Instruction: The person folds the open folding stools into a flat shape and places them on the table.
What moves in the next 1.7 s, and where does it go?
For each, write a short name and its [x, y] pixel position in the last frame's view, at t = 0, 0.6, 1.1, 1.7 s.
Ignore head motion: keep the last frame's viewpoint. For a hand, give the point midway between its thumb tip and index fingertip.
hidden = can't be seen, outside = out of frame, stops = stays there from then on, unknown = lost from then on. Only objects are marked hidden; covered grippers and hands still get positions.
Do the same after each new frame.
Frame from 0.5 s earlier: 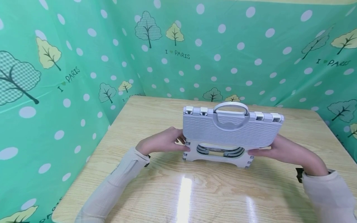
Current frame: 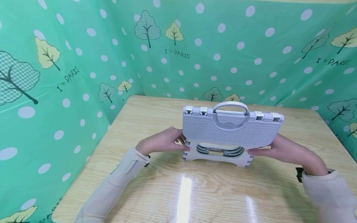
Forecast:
gray plastic folding stool: [226, 135] [226, 134] [225, 131] [217, 152]
left hand: [190, 144] [190, 145] [190, 142] [186, 159]
right hand: [246, 141] [246, 141] [244, 137] [241, 156]

